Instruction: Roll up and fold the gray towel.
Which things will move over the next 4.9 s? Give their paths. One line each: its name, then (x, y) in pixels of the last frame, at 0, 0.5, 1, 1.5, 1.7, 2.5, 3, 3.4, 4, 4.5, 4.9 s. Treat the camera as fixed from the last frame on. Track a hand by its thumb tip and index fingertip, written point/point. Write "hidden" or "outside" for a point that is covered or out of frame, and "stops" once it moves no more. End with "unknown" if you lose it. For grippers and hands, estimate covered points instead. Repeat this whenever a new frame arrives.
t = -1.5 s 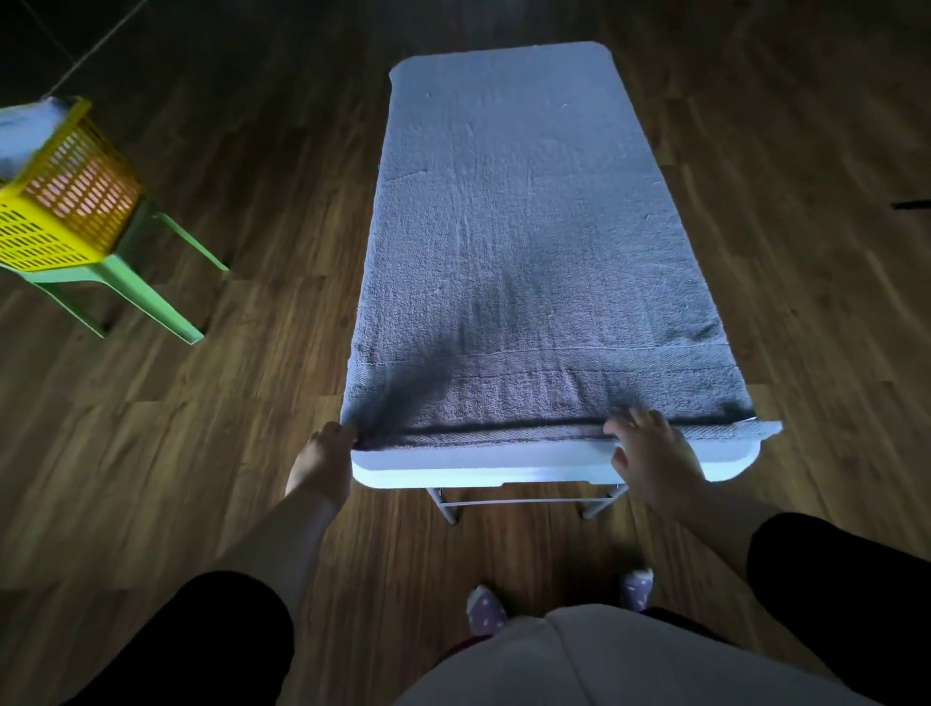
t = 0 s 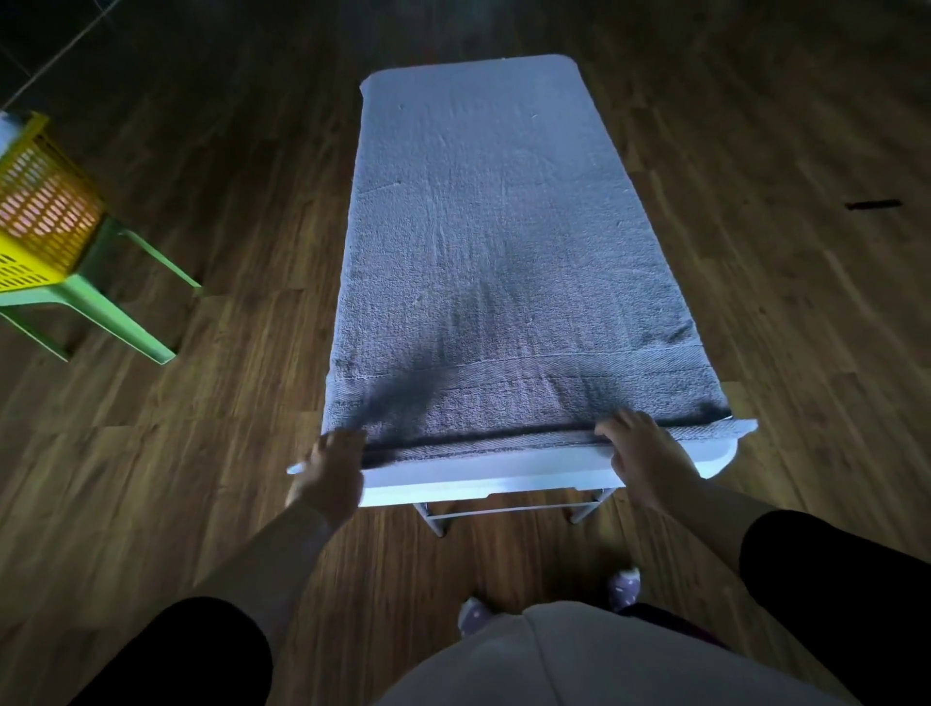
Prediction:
left hand: (344, 471)/(358, 432) (411, 437)/(412, 426) (417, 457)/(412, 425) (449, 460)/(462, 435) (428, 455)/(440, 439) (360, 468)/(378, 444) (302, 437)/(313, 441) (330, 453)/(324, 443) (311, 420)/(304, 432) (422, 457)/(423, 436) (408, 415)/(416, 399)
right hand: (622, 453)/(603, 433) (650, 418)/(644, 401) (661, 443)/(646, 418) (697, 420)/(674, 410) (702, 410)/(687, 403) (598, 439)/(580, 415) (587, 440)/(576, 413) (584, 443)/(576, 409) (580, 440)/(576, 409) (583, 440)/(576, 409) (622, 410)/(617, 395)

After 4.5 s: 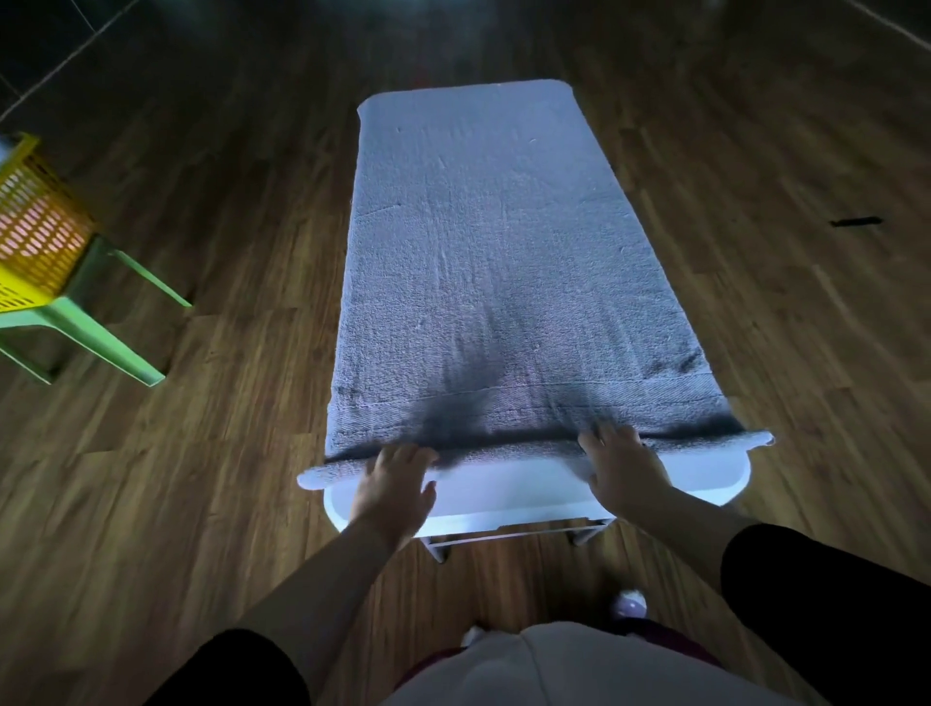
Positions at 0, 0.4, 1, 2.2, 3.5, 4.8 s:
gray towel: (498, 281) (508, 278) (517, 265) (509, 269) (503, 263) (510, 239)
left hand: (430, 489)/(430, 467) (414, 445)/(422, 428) (408, 454)/(419, 412) (408, 481)/(396, 465) (398, 455)/(400, 438) (404, 379)/(404, 369)
right hand: (594, 468)/(586, 436) (633, 437)/(627, 421) (691, 433)/(668, 411) (679, 454)/(672, 429) (661, 422)/(652, 412) (662, 353)/(652, 349)

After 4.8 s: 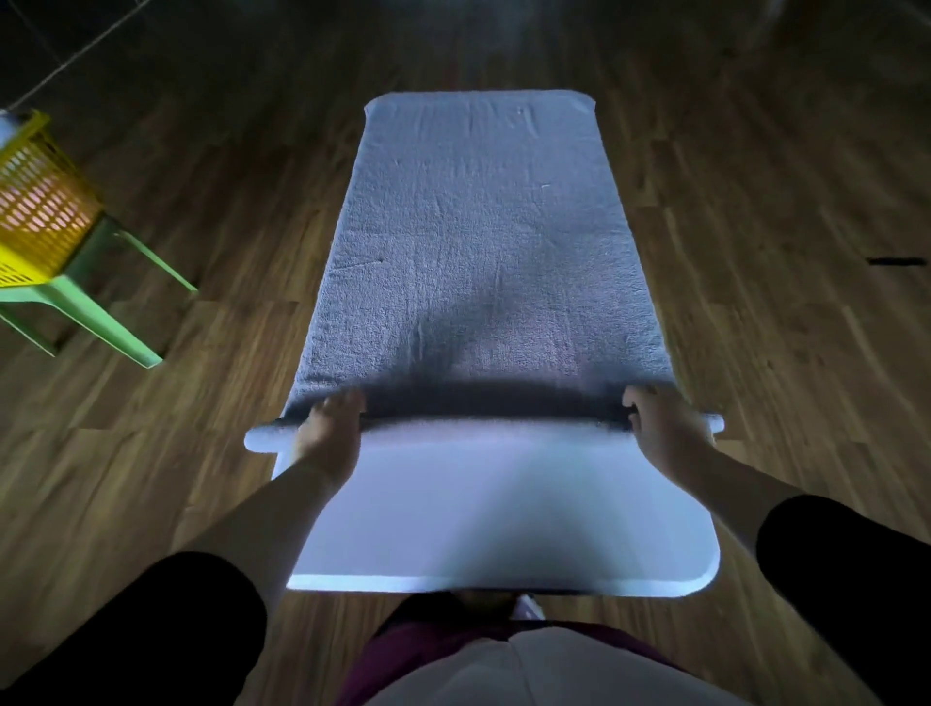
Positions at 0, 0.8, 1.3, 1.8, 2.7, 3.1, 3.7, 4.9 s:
gray towel: (483, 280) (473, 262) (474, 258) (474, 255) (474, 260) (474, 285) (479, 289) (480, 280)
left hand: (355, 420)/(358, 408) (357, 393)/(367, 379) (361, 398)/(367, 390) (371, 398)/(366, 398) (372, 416)/(374, 384) (372, 412)/(363, 405) (383, 419)/(376, 410) (388, 399)/(390, 371)
right hand: (639, 419)/(628, 413) (631, 396)/(614, 382) (602, 399)/(593, 389) (627, 415)/(609, 394) (610, 420)/(605, 390) (613, 419)/(626, 417) (602, 429)/(622, 426) (601, 405)/(606, 384)

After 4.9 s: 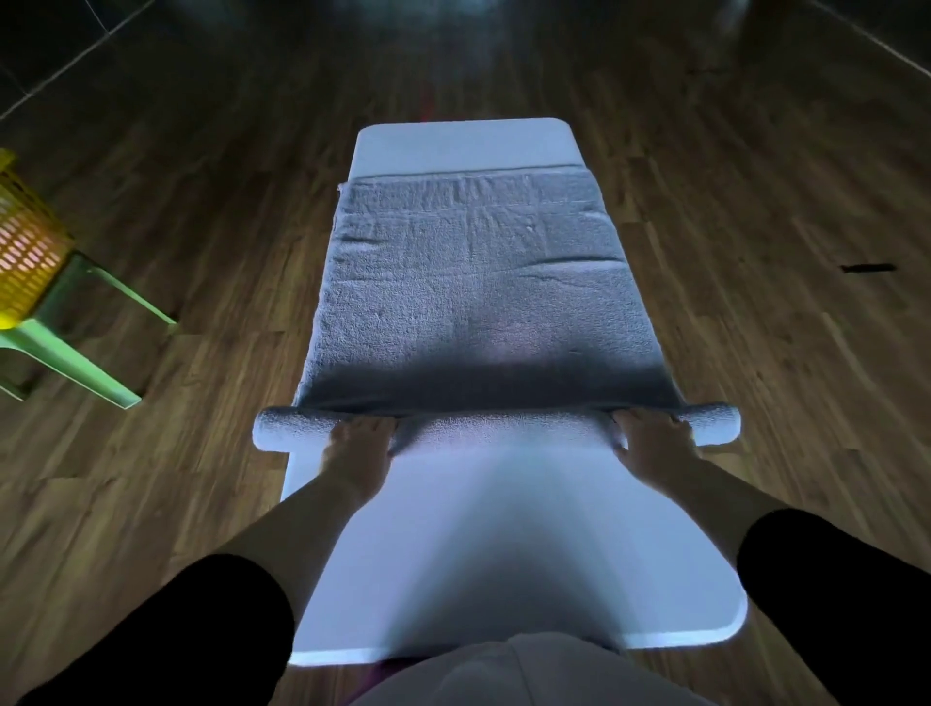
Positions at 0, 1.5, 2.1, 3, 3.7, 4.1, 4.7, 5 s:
gray towel: (483, 320) (484, 335) (485, 349) (487, 353) (489, 366) (486, 373) (491, 386) (492, 404)
left hand: (393, 449)/(393, 418) (397, 449)/(387, 425) (404, 458)/(390, 426) (403, 427)/(396, 409) (398, 428)/(391, 406) (394, 455)/(385, 436) (396, 454)/(392, 423) (399, 442)/(391, 413)
right hand: (615, 444)/(617, 421) (611, 441)/(607, 423) (618, 457)/(613, 439) (610, 421)/(614, 399) (615, 410)/(613, 389) (609, 438)/(611, 426) (607, 464)/(605, 426) (621, 441)/(616, 416)

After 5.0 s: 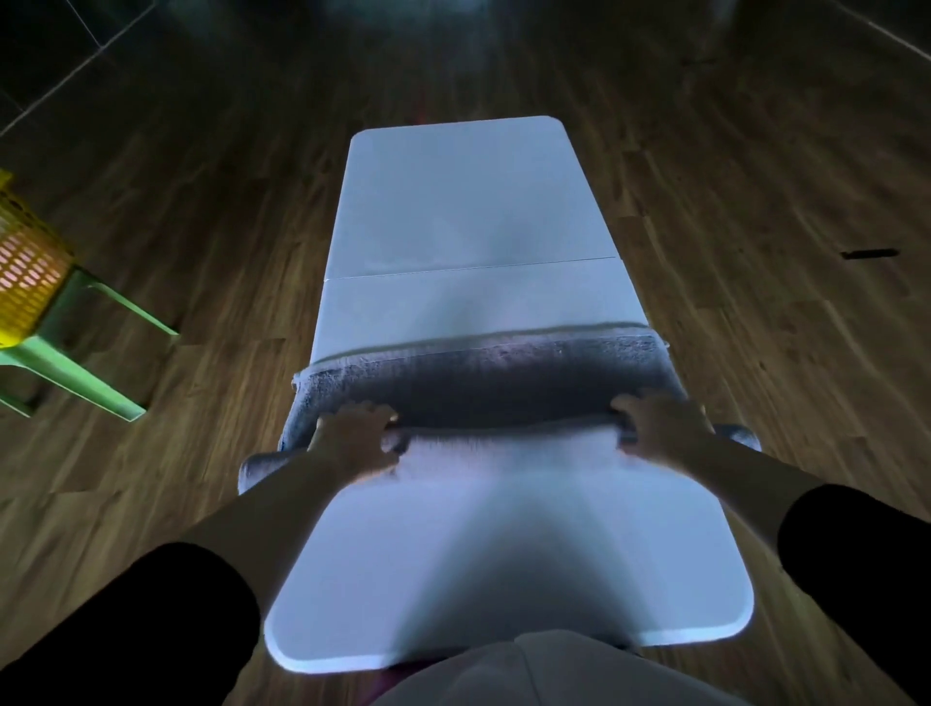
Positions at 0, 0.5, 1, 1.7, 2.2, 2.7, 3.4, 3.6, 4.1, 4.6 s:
gray towel: (492, 408) (493, 413) (489, 419) (485, 396) (477, 366) (481, 392) (528, 542) (531, 538) (522, 532) (455, 528)
left hand: (400, 449)/(391, 419) (402, 457)/(384, 439) (397, 458)/(381, 419) (400, 440)/(385, 388) (382, 399)/(369, 362) (381, 422)/(379, 391) (438, 524)/(449, 489) (417, 528)/(414, 465) (403, 523)/(398, 470) (411, 585)/(395, 503)
right hand: (622, 440)/(616, 416) (622, 448)/(611, 430) (596, 439)/(597, 403) (576, 407)/(569, 364) (560, 365)/(566, 333) (567, 394)/(566, 358) (583, 505)/(567, 450) (584, 482)/(595, 416) (533, 456)/(520, 416) (445, 500)/(421, 500)

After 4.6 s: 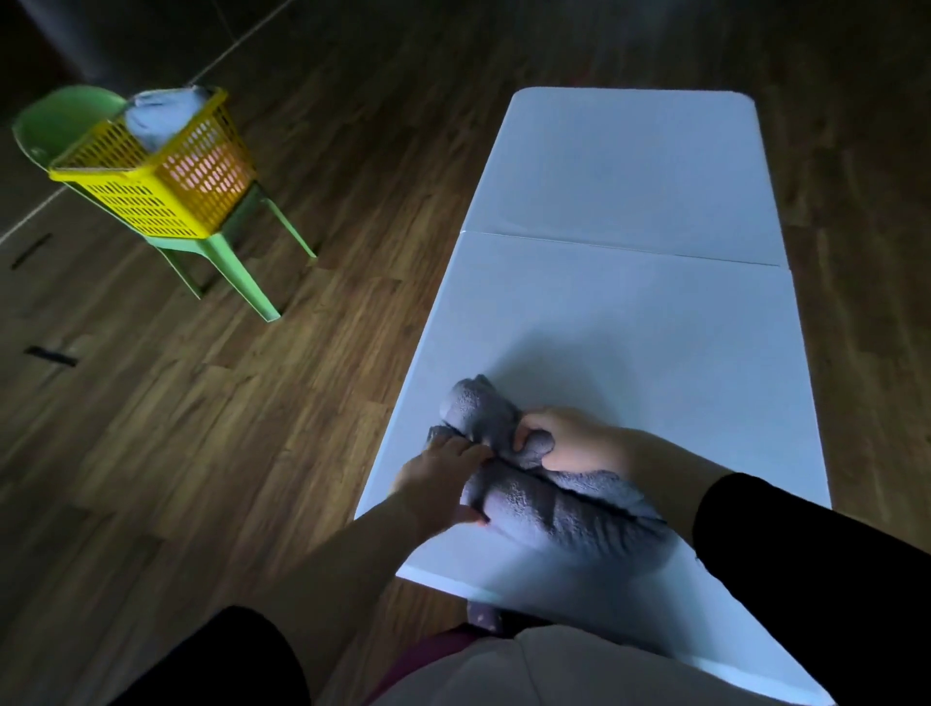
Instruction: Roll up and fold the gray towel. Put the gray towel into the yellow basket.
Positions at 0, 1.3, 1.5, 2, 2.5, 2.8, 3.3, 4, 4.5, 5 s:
gray towel: (541, 488) (466, 475) (360, 487) (73, 545) outside outside outside (75, 104) (140, 144) (174, 178)
left hand: (489, 523)/(490, 447) (410, 534)/(412, 446) (302, 551)/(304, 472) (4, 630)/outside outside outside outside (44, 121)/(54, 90) (113, 154)/(127, 136) (151, 172)/(161, 168)
right hand: (538, 459)/(515, 451) (551, 496)/(516, 423) (439, 494)/(408, 434) (160, 520)/(119, 475) (65, 450)/(23, 421) (31, 341)/outside (5, 190)/outside (95, 115)/(102, 80) (152, 154)/(168, 136) (189, 182)/(201, 170)

